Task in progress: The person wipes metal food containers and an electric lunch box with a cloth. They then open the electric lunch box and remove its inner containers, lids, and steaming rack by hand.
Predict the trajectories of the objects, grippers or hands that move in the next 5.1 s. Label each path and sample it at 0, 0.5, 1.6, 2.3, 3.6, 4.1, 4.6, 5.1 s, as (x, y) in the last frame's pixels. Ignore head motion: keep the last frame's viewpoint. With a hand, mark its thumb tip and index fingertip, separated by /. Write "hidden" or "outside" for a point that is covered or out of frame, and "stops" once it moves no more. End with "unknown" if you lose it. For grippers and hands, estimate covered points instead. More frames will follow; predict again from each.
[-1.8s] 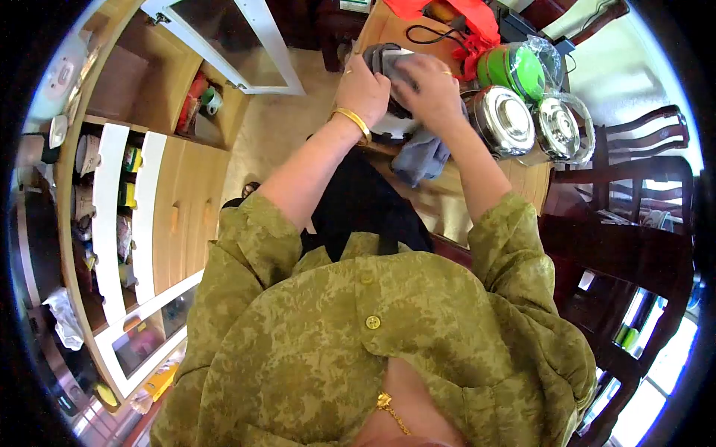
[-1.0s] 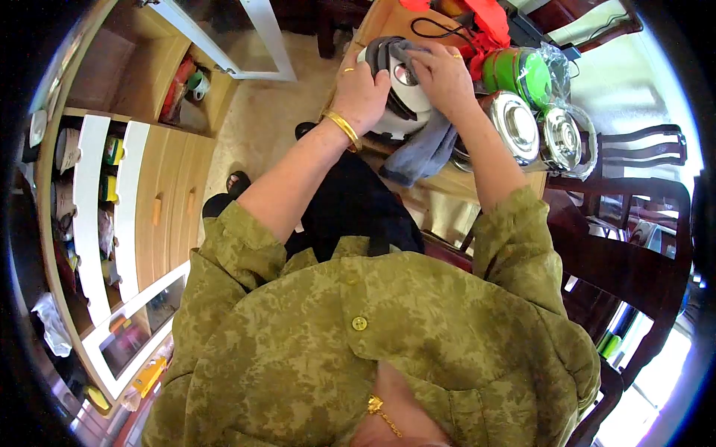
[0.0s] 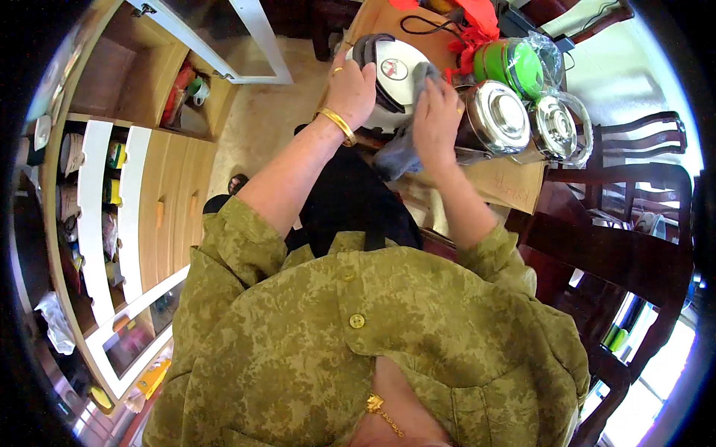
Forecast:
white and brown electric lunch box: (392, 83) (384, 81) (355, 79) (332, 78) (369, 77) (369, 80) (382, 85) (389, 91)
gray cleaning cloth: (404, 140) (413, 130) (408, 154) (386, 135) (402, 140) (401, 144) (415, 155) (419, 156)
left hand: (371, 63)/(355, 62) (367, 66)/(354, 70) (309, 29)/(321, 35) (262, 51)/(281, 52) (358, 38)/(368, 31) (381, 57)/(386, 47) (386, 64)/(400, 45) (397, 51)/(389, 59)
right hand: (423, 95)/(427, 79) (418, 54)/(413, 46) (417, 152)/(422, 133) (396, 63)/(387, 65) (430, 100)/(422, 94) (421, 111)/(416, 101) (420, 101)/(423, 83) (413, 113)/(416, 105)

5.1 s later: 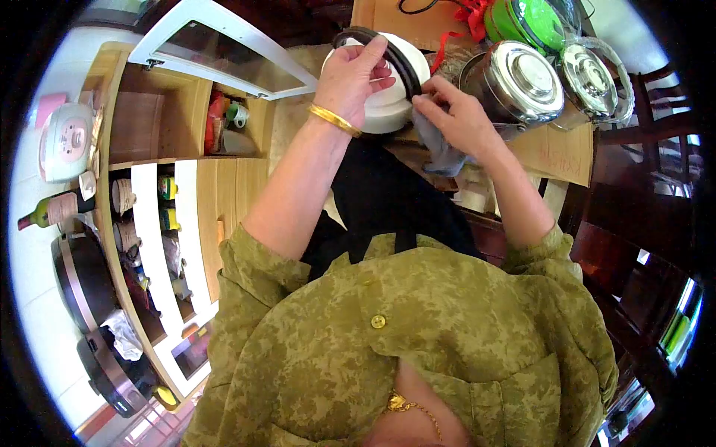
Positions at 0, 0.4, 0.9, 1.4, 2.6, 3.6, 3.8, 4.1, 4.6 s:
white and brown electric lunch box: (386, 83) (381, 84) (372, 86) (372, 86) (352, 78) (363, 102) (361, 104) (367, 96) (367, 103)
gray cleaning cloth: (439, 143) (440, 151) (436, 149) (441, 143) (397, 105) (372, 82) (344, 77) (342, 58) (328, 67)
left hand: (377, 40)/(377, 50) (365, 56)/(373, 59) (340, 83)/(350, 90) (346, 92)/(336, 115) (344, 89)/(326, 71) (345, 88)/(327, 72) (344, 90)/(327, 73) (343, 90)/(325, 71) (339, 91)/(322, 73)
right hand: (417, 98)/(424, 89) (411, 96)/(420, 93) (407, 93)/(427, 79) (421, 81)/(435, 64) (371, 49)/(360, 37) (352, 60)/(356, 20) (336, 102)/(339, 57) (347, 58)/(334, 43) (332, 80)/(319, 68)

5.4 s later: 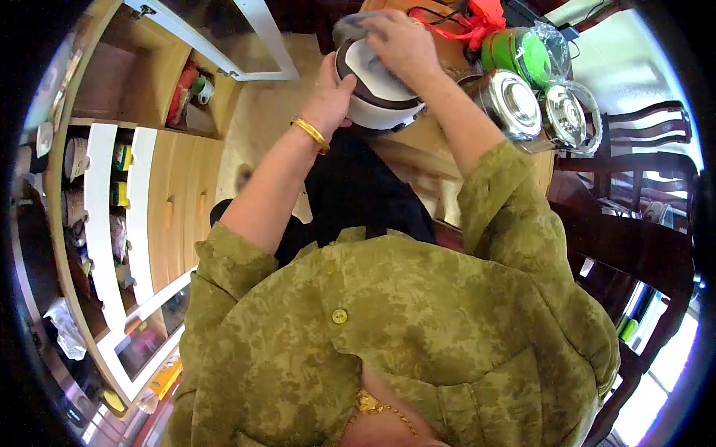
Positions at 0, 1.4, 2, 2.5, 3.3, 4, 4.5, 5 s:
white and brown electric lunch box: (380, 85) (376, 84) (382, 88) (365, 88) (360, 96) (349, 100) (372, 84) (377, 78)
gray cleaning cloth: (371, 47) (421, 75) (373, 17) (294, 83) (244, 117) (197, 154) (185, 160) (289, 134)
thin red strap: hidden hidden hidden hidden (288, 79) (253, 115) hidden hidden
left hand: (353, 73)/(335, 55) (332, 89)/(318, 67) outside (279, 54)/(289, 37) (216, 93)/(220, 88) (147, 139)/(157, 133) (140, 135)/(139, 129) (287, 84)/(287, 81)
right hand: (374, 37)/(369, 24) (438, 48)/(430, 41) outside (387, 44)/(401, 32) (394, 39)/(406, 28) (399, 55)/(394, 48) (415, 51)/(414, 49) (360, 104)/(364, 69)

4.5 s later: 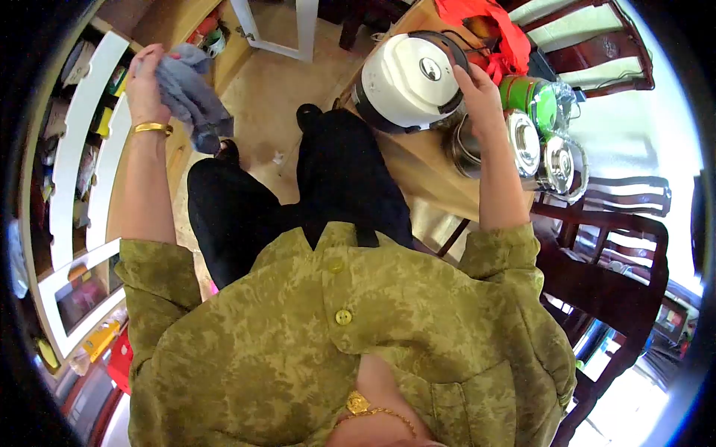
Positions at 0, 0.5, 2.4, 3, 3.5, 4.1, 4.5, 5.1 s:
white and brown electric lunch box: (409, 83) (419, 79) (432, 80) (427, 88) (413, 91) (418, 87) (426, 96) (406, 92)
gray cleaning cloth: (192, 95) (293, 107) (393, 26) (408, 37) stops
left hand: (157, 52)/(158, 46) (334, 52)/(334, 51) outside (433, 60)/(413, 36) (406, 43)/(383, 37) (407, 41)/(382, 39) (390, 47)/(388, 53) (376, 79)/(379, 63)
right hand: (455, 68)/(452, 67) (392, 97)/(409, 67) (442, 91)/(465, 74) (429, 124)/(459, 111) (415, 132)/(437, 119) (426, 124)/(444, 112) (444, 88)/(472, 70) (416, 109)/(423, 74)

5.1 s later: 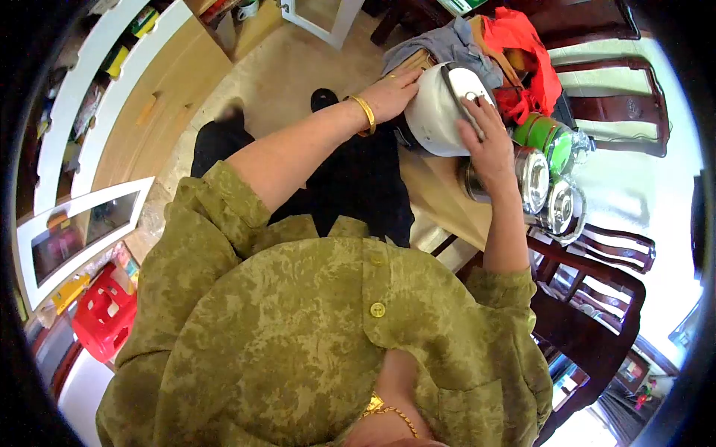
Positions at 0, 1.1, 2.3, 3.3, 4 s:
white and brown electric lunch box: (446, 108) (455, 110) (453, 108) (462, 110) (455, 110)
left hand: (416, 86)/(421, 70) (436, 138)/(424, 71) (432, 139)/(422, 74) (435, 138)/(464, 112) (431, 135)/(454, 116)
right hand: (451, 127)/(467, 96) (486, 93)/(500, 81) (482, 129)/(488, 106) (515, 86)/(503, 89) (478, 106)/(493, 91)

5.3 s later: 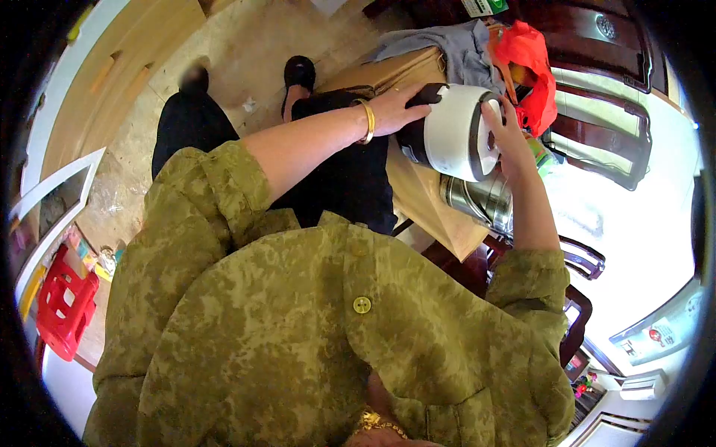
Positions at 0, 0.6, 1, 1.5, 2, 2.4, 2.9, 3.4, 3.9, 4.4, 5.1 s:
white and brown electric lunch box: (450, 131) (459, 150) (451, 149) (440, 144) (438, 153) (447, 156) (433, 157) (440, 168) (438, 167) (419, 153) (379, 225)
left hand: (430, 112)/(425, 80) (449, 151)/(460, 109) (460, 108)/(451, 84) (443, 89)/(433, 76) (438, 96)/(423, 74) (449, 109)/(440, 89) (423, 92)/(411, 86) (428, 108)/(435, 99) (437, 114)/(440, 93) (426, 107)/(433, 94) (396, 161)/(385, 152)
right hand: (481, 106)/(496, 98) (514, 143)/(505, 128) (511, 145)/(499, 130) (499, 143)/(498, 128) (488, 154)/(499, 131) (503, 153)/(497, 134) (475, 158)/(489, 133) (487, 185)/(495, 156) (484, 187)/(494, 155) (479, 135)/(480, 117) (451, 195)/(436, 176)

